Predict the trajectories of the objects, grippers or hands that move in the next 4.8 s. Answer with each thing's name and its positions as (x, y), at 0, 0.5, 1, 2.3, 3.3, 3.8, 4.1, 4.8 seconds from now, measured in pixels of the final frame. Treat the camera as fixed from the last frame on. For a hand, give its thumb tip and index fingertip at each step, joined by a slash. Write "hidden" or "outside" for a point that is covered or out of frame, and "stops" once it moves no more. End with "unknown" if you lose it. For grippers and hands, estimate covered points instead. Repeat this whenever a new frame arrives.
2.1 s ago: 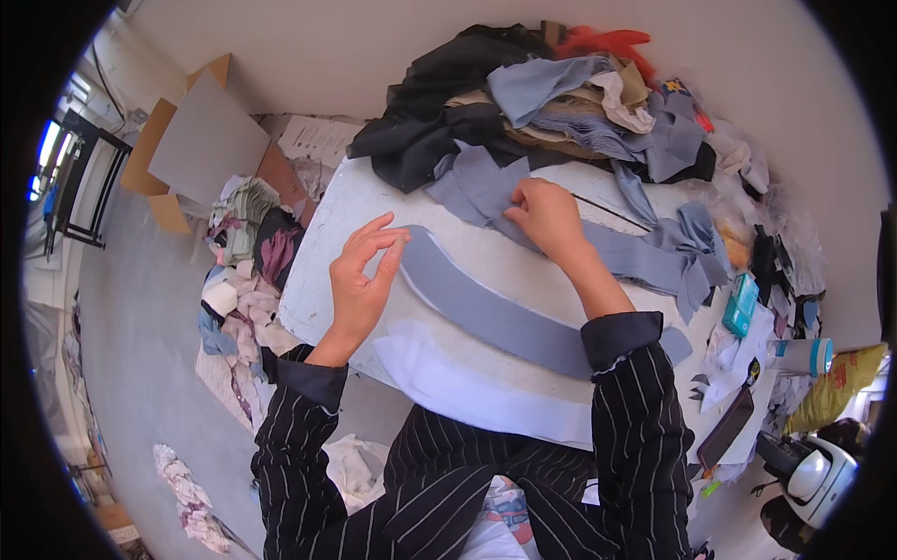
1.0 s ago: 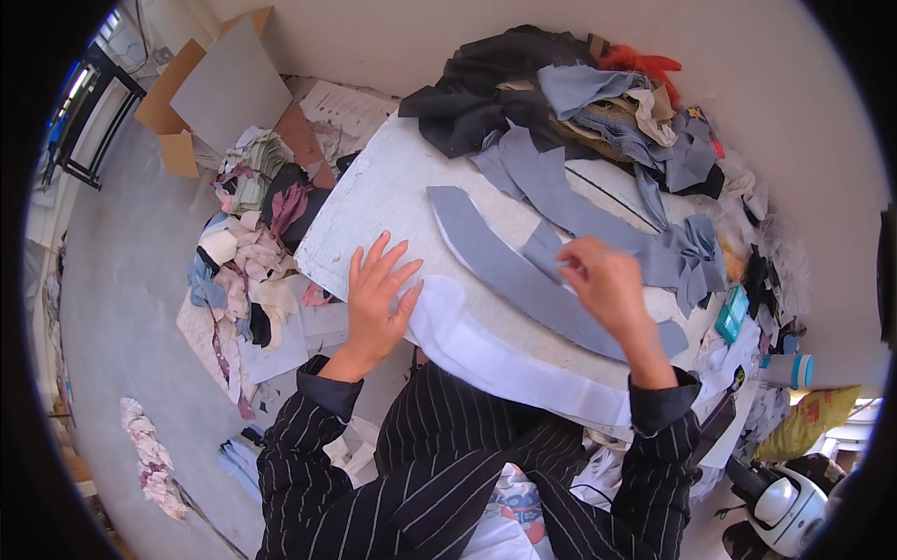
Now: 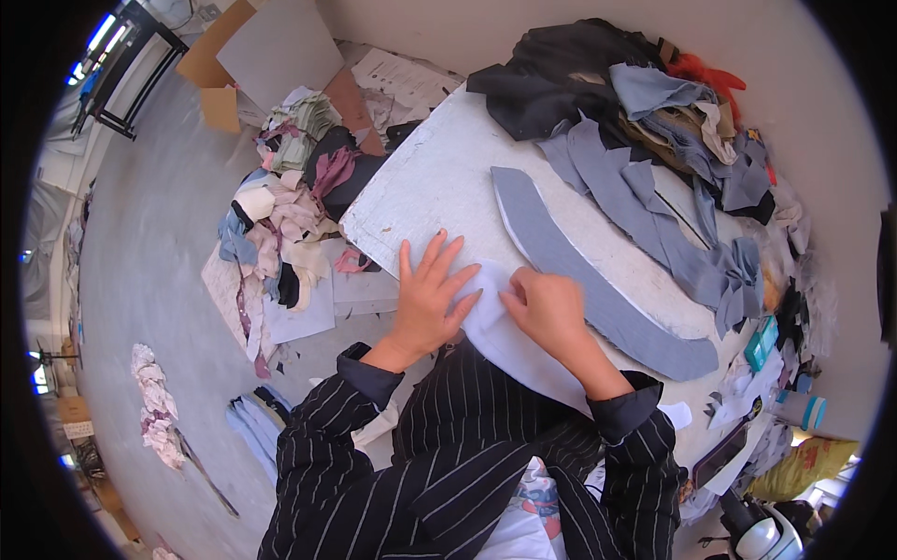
white translucent interfacing strip: (540, 371) (553, 365) (557, 370) (646, 412) (604, 335) (593, 288) (597, 286) (620, 298)
left hand: (473, 297)/(475, 269) (496, 319)/(499, 264) (518, 311)/(506, 308) (541, 336)/(548, 318) (522, 226)/(519, 228) (490, 182)/(480, 185) (496, 182)/(484, 183) (556, 238)/(564, 196)
right hand: (496, 299)/(518, 294) (549, 312)/(548, 304) (542, 321)/(541, 309) (707, 424)/(701, 414) (636, 402)/(645, 357) (624, 357)/(634, 314) (630, 355)/(640, 313) (627, 349)/(640, 308)

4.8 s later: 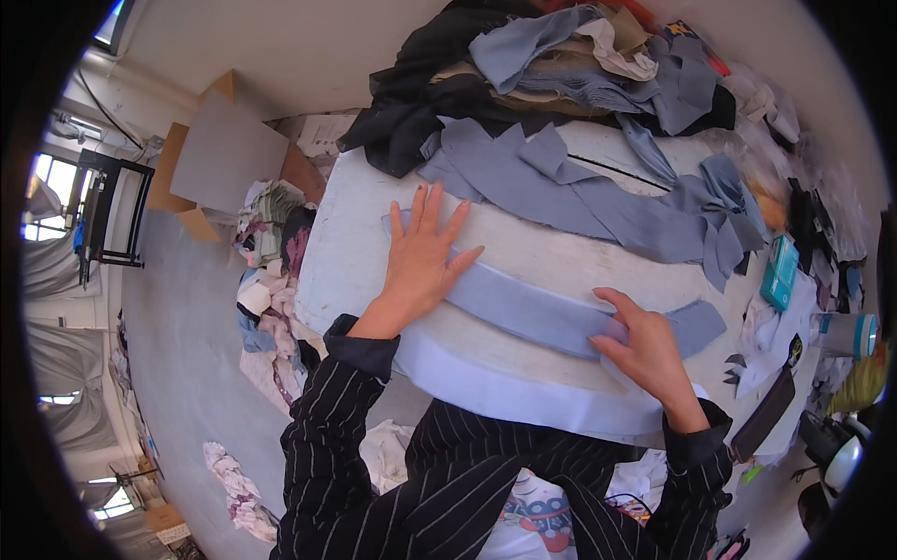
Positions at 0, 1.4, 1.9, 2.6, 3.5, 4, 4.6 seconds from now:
gray curved fabric strip: (631, 220) (631, 220) (631, 220) (631, 220) (651, 235) (626, 215) (641, 300)
white translucent interfacing strip: (530, 311) (610, 330) (609, 330) (570, 350) stops
left hand: (478, 254)/(471, 207) (570, 341)/(587, 283) unknown
right hand: (596, 344)/(599, 293) (693, 333)/(709, 290) (696, 327)/(716, 290) (630, 222)/(637, 209) (615, 171)/(610, 173) (642, 192)/(638, 142) (734, 396)/(744, 345)

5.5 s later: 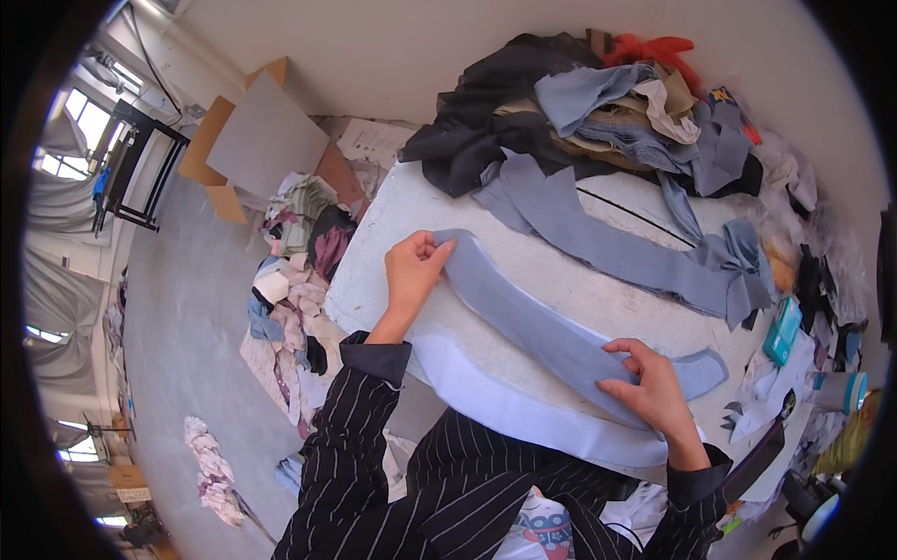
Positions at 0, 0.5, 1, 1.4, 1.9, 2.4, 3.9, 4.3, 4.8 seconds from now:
gray curved fabric strip: (540, 333) (537, 332) (557, 344) (559, 346) (563, 350) (541, 336) (563, 333) stops
left hand: (451, 242)/(442, 251) (450, 243)/(441, 246) (503, 274)/(500, 232) (542, 311)/(547, 260) (552, 327)/(560, 278) (621, 389)/(645, 337) (569, 311)/(576, 262) (410, 316)/(417, 304) (450, 356)/(433, 316)
right hand: (602, 390)/(610, 352) (603, 380)/(612, 343) (607, 380)/(617, 335) (624, 381)/(637, 333) (660, 381)/(676, 337) (670, 389)/(686, 344) (658, 341)/(659, 338) (469, 402)/(483, 381) (500, 371)/(504, 362)

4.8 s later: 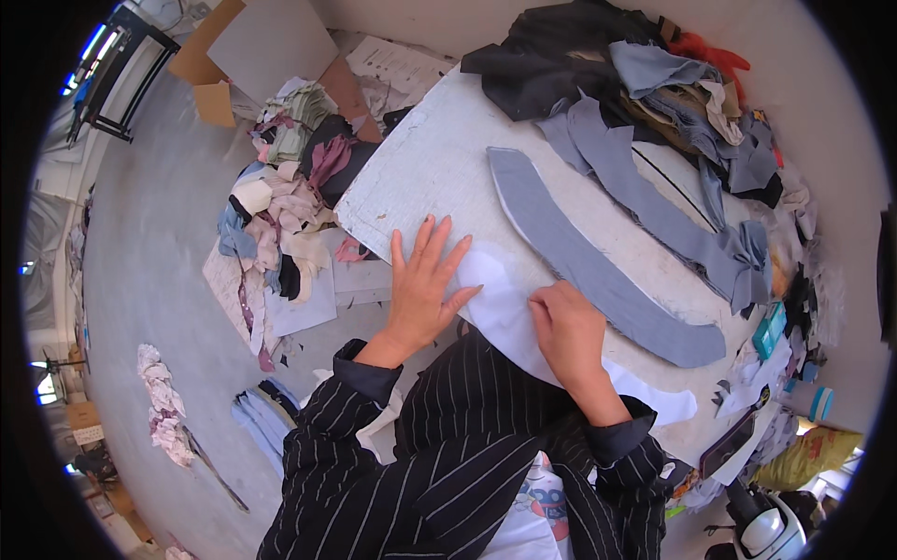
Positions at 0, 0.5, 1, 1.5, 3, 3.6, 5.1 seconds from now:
white translucent interfacing strip: (535, 353) (552, 355) (574, 350) (565, 294) (595, 311) (596, 311) (584, 289)
gray curved fabric strip: (659, 217) (659, 217) (659, 217) (659, 217) (659, 217) (659, 217) (668, 235)
left hand: (474, 287)/(467, 240) (510, 359)/(521, 346) (517, 240)/(513, 235) (488, 185)/(481, 183) (610, 301)/(629, 263) (606, 305)/(621, 261) (572, 232)/(577, 214)
right hand: (530, 310)/(536, 300) (568, 345)/(571, 336) (652, 420)/(660, 367) (653, 364)/(660, 325) (658, 343)/(672, 306) (696, 357)/(714, 330) (600, 163)/(606, 162)

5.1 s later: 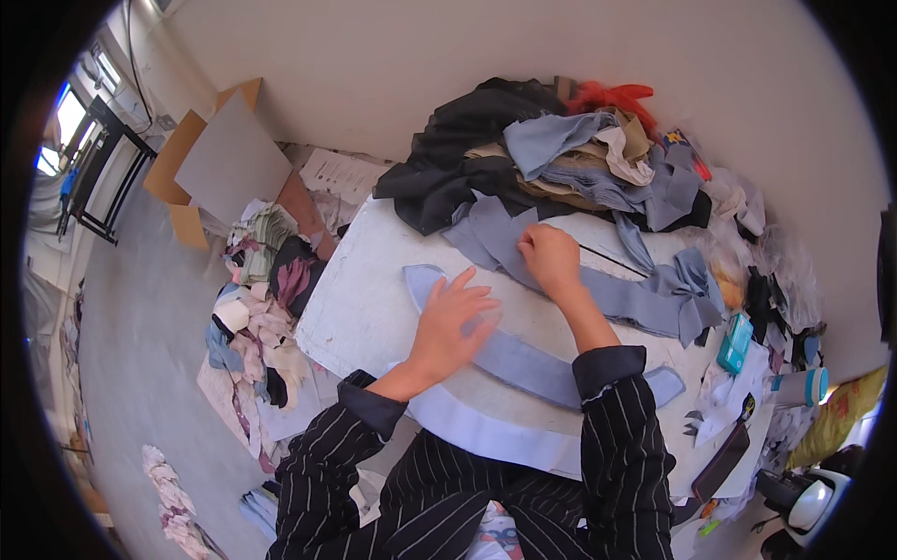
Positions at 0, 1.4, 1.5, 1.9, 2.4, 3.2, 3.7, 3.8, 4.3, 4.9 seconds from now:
gray curved fabric strip: (605, 293) (609, 314) (613, 342) (495, 385) (503, 361) (514, 370) (529, 379) (528, 380) (532, 382) (523, 376)
left hand: (490, 325)/(492, 308) (546, 259)/(549, 237) (554, 276)/(559, 249) (419, 304)/(417, 302) (420, 273)/(414, 274) (469, 307)/(473, 281) (528, 361)/(544, 324) (535, 368)/(550, 330) (530, 366)/(545, 329) (589, 408)/(606, 363)
right hand: (518, 248)/(524, 246) (703, 357)/(705, 322) (714, 398)/(719, 364) (577, 440)/(583, 408) (571, 406)/(577, 376) (578, 391)/(586, 358) (574, 384)/(584, 349) (580, 391)/(588, 354) (623, 393)/(634, 361) (653, 404)/(666, 370)

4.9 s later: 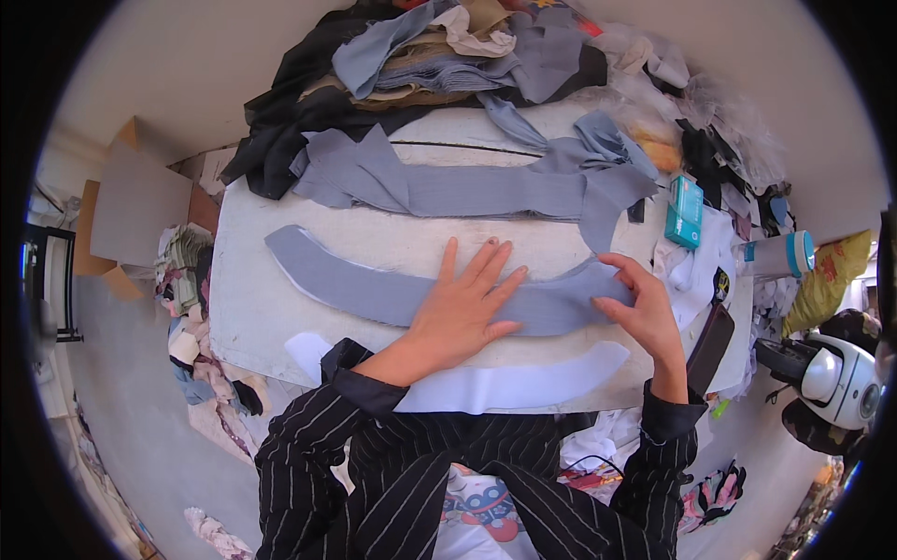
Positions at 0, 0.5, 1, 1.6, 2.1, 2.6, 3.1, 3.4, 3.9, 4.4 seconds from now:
gray curved fabric strip: (448, 305) (450, 303) (435, 300) (439, 284) stops
white translucent interfacing strip: (462, 391) (462, 391) (462, 391) (441, 381) (435, 371) (434, 367) (435, 377) (501, 375) (634, 390) (499, 356)
left hand: (517, 327)/(522, 270) (513, 328)/(519, 272) (516, 327)/(526, 269) (297, 343)/(295, 324) (326, 341)/(310, 309) (349, 394)/(350, 367) (346, 370)/(356, 360) (339, 345)/(346, 337) (396, 387)/(404, 370) (409, 323)/(420, 314)
right hand: (596, 304)/(601, 261) (609, 284)/(622, 249) (613, 251)/(607, 250) (364, 373)/(365, 365) (385, 357)/(383, 354) (415, 368)/(400, 362) (415, 383)/(410, 368) (605, 379)/(603, 375) (650, 368)/(650, 360) (514, 380)/(506, 341)

